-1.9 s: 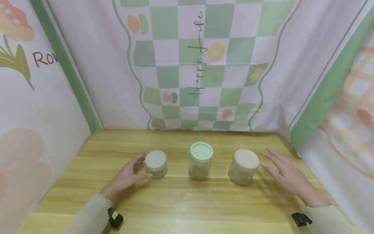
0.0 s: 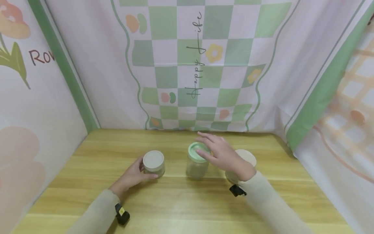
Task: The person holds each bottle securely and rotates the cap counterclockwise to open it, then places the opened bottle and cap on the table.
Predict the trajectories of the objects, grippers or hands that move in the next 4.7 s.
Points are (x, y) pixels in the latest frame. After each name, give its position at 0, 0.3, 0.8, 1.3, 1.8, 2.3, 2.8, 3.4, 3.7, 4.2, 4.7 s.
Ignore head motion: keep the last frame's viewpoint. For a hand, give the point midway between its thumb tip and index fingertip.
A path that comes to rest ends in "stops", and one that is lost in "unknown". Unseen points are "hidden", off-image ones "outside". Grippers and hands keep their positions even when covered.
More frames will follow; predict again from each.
right hand: (203, 145) (189, 149) (165, 162) (157, 164) (156, 158) (156, 158) (156, 158) (156, 158) (157, 159) (155, 154) (157, 156)

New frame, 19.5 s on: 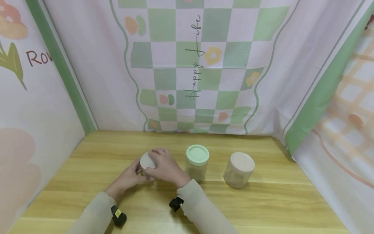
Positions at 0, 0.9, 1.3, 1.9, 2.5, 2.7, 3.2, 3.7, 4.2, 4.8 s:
gray round jar lid: (150, 161) (150, 161) (149, 161) (150, 160) (148, 161) (148, 163) (148, 168) (145, 183) (145, 200) (144, 204)
right hand: (155, 160) (153, 160) (154, 159) (154, 158) (151, 159) (151, 159) (152, 164) (150, 181) (153, 198) (152, 203)

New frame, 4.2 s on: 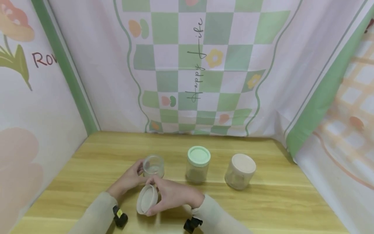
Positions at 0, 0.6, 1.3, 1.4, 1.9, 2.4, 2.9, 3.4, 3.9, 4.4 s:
left hand: (159, 169) (159, 169) (159, 169) (159, 169) (159, 169) (158, 157) (177, 153) (198, 159) (202, 162) (202, 162)
right hand: (155, 199) (154, 203) (153, 205) (153, 205) (156, 197) (167, 181) (189, 158) (202, 151) stops

